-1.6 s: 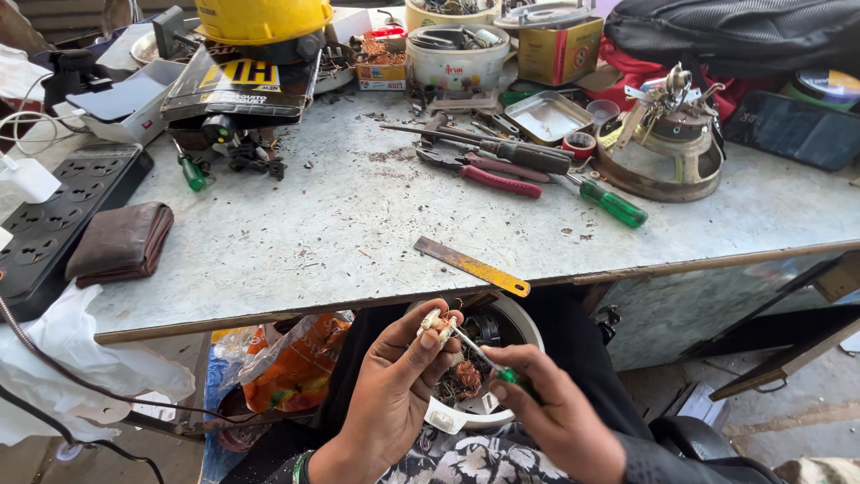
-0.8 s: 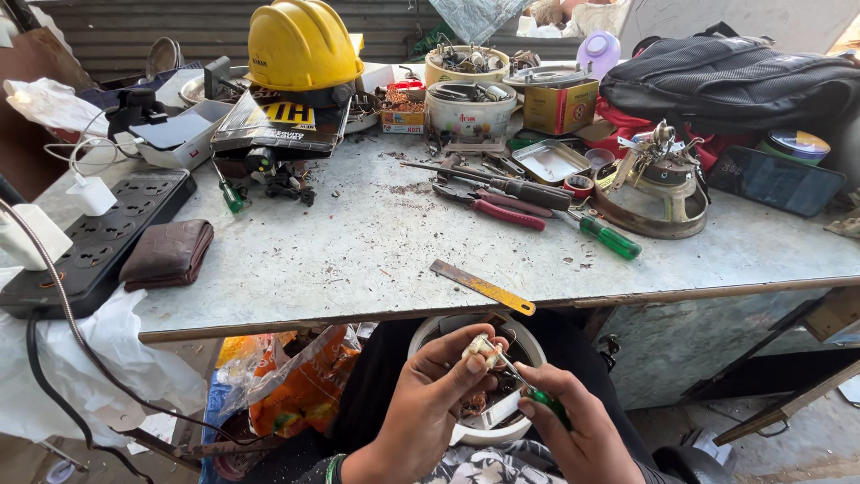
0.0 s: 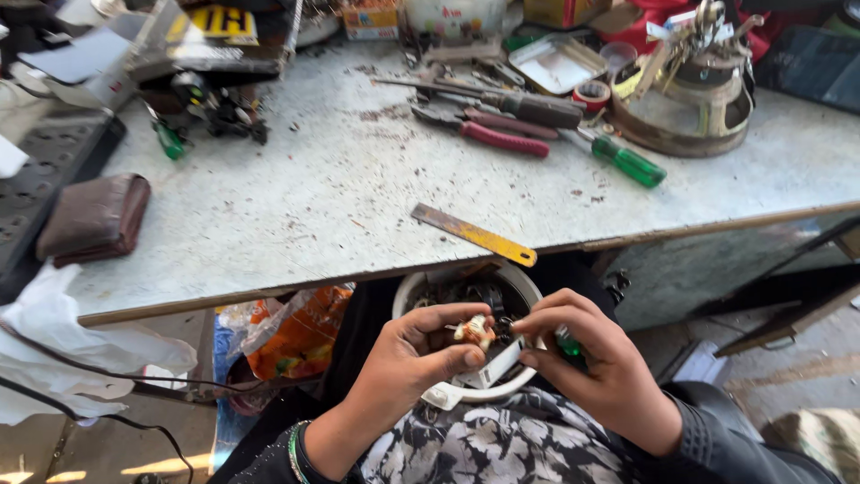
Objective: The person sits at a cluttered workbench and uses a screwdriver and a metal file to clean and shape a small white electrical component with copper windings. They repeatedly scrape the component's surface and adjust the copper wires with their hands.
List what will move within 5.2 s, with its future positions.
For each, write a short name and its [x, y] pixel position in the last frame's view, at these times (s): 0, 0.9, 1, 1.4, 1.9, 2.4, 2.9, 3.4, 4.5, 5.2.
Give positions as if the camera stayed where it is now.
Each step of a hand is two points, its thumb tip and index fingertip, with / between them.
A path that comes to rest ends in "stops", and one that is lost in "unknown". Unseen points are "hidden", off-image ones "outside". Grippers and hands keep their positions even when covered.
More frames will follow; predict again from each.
small white component with copper windings: [474, 332] [500, 359] [496, 360] [495, 356] [454, 316] [451, 323] [455, 334] [463, 337] [451, 336] [470, 360]
green-handled screwdriver: [562, 342] [546, 352] [543, 357] [555, 356] [548, 347] [534, 346] [515, 350] [517, 361] [526, 356] [534, 378]
left hand: [475, 353]/[483, 310] [496, 377]/[512, 343] [492, 375]/[505, 340] [493, 383]/[503, 333] [463, 345]/[463, 291] [459, 349]/[460, 296] [464, 357]/[461, 304] [468, 354]/[478, 315] [472, 363]/[466, 306] [485, 390]/[486, 330]
right hand: [528, 359]/[525, 331] [523, 361]/[524, 351] [517, 363]/[517, 351] [517, 359]/[514, 339] [569, 383]/[527, 327] [547, 375]/[509, 328] [517, 365]/[499, 325] [518, 382]/[499, 339] [533, 375]/[514, 342] [540, 396]/[533, 363]

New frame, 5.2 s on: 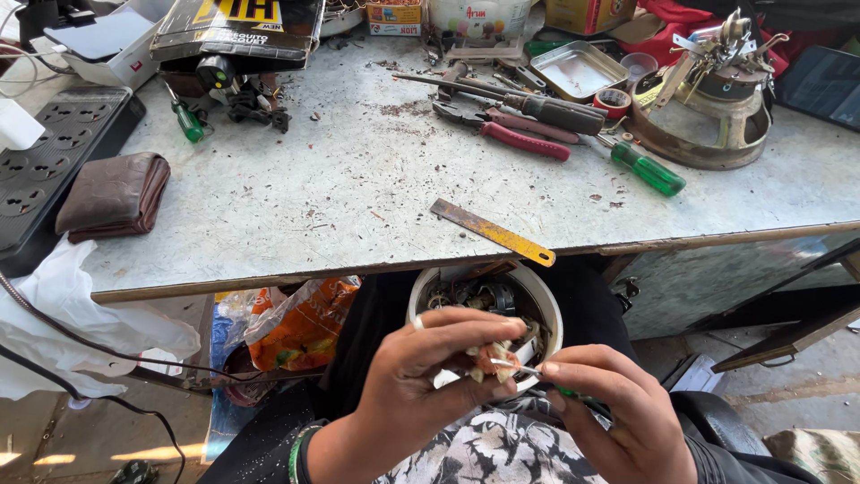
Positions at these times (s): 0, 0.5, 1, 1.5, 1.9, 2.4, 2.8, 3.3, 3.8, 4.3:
small white component with copper windings: [494, 360] [477, 346] [480, 348] [495, 361] [497, 357] [524, 378] [525, 383] [477, 329] [502, 346] [506, 359]
green-handled screwdriver: [554, 382] [552, 362] [547, 364] [538, 388] [544, 381] [563, 400] [564, 394] [564, 351] [544, 340] [536, 346]
left hand: [508, 391]/[513, 331] [492, 362]/[495, 315] [499, 366]/[494, 312] [504, 385]/[513, 325] [501, 373]/[516, 326] [530, 414]/[546, 363] [530, 416]/[546, 362] [493, 351]/[499, 303] [504, 363]/[523, 322] [488, 367]/[530, 335]
right hand: [558, 400]/[555, 366] [569, 388]/[543, 349] [551, 388]/[523, 351] [537, 402]/[532, 366] [544, 404]/[529, 363] [553, 420]/[556, 386] [545, 408]/[559, 387] [548, 368]/[547, 328] [525, 351]/[514, 343] [523, 355]/[516, 356]

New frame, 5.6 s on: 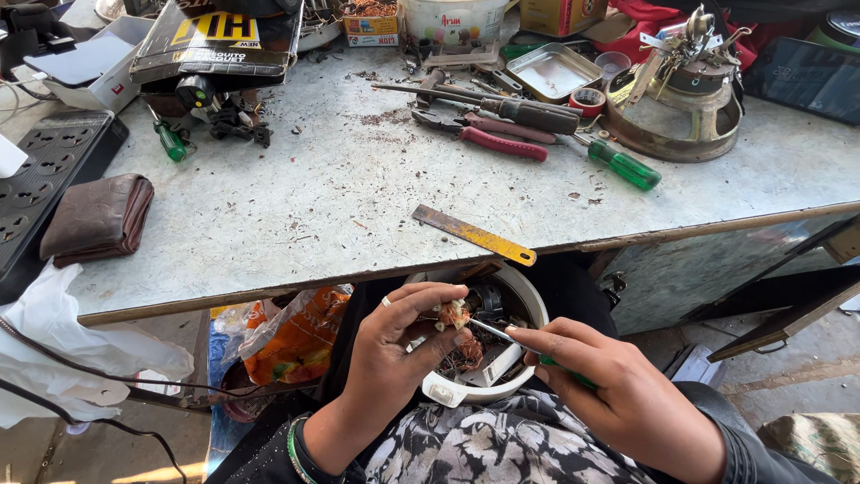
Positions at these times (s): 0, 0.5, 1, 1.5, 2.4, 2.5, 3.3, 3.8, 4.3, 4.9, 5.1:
small white component with copper windings: [451, 315] [460, 330] [473, 345] [477, 348] [469, 342] [469, 342] [477, 352] [489, 354] [500, 353] [486, 326] [492, 332]
green-handled screwdriver: [536, 352] [539, 361] [569, 373] [572, 369] [569, 377] [568, 378] [555, 377] [543, 369] [547, 360] [530, 345] [526, 342]
left hand: [463, 338]/[461, 293] [471, 356]/[470, 306] [479, 371]/[485, 318] [481, 373]/[484, 319] [474, 369]/[475, 318] [475, 369]/[475, 319] [485, 376]/[486, 326] [495, 375]/[493, 323] [505, 377]/[491, 345] [491, 347]/[468, 296] [492, 348]/[483, 315]
right hand: [545, 377]/[510, 329] [550, 389]/[514, 339] [589, 406]/[540, 357] [590, 401]/[544, 349] [589, 409]/[537, 358] [586, 410]/[536, 359] [565, 404]/[526, 350] [543, 389]/[521, 342] [553, 389]/[512, 335] [535, 371]/[514, 311] [535, 369]/[515, 305]

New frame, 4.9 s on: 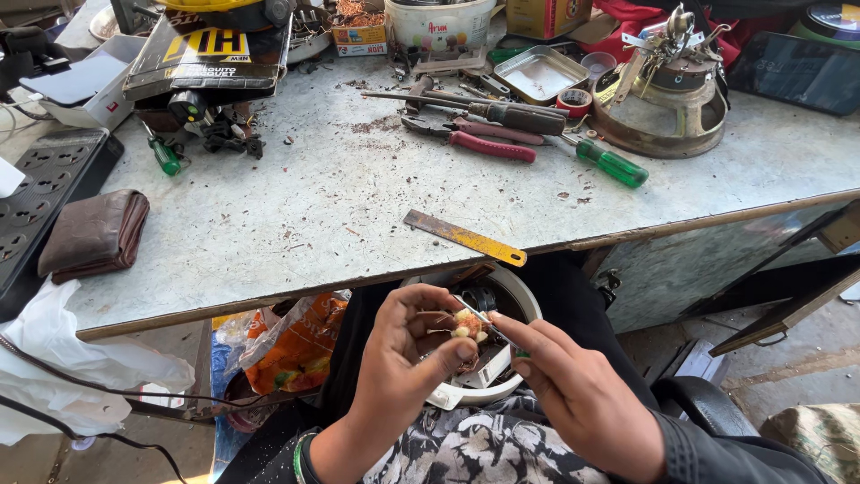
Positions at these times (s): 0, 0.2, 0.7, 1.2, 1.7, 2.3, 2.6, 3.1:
small white component with copper windings: [468, 327] [476, 333] [488, 338] [482, 343] [478, 340] [410, 297] [435, 317] [473, 336]
green-handled screwdriver: [512, 344] [508, 341] [514, 332] [506, 337] [516, 353] [505, 337] [476, 333] hidden
left hand: [472, 347]/[450, 298] [475, 348]/[466, 316] [484, 360]/[486, 351] [473, 345]/[478, 322] [471, 351]/[477, 327] [409, 309]/[406, 286] [437, 324]/[437, 304] [465, 334]/[471, 315]
right hand: [518, 369]/[496, 311] [518, 367]/[495, 305] [528, 364]/[502, 293] [510, 362]/[493, 308] [512, 360]/[490, 311] [508, 354]/[488, 297] [482, 349]/[468, 300] [503, 329]/[494, 313]

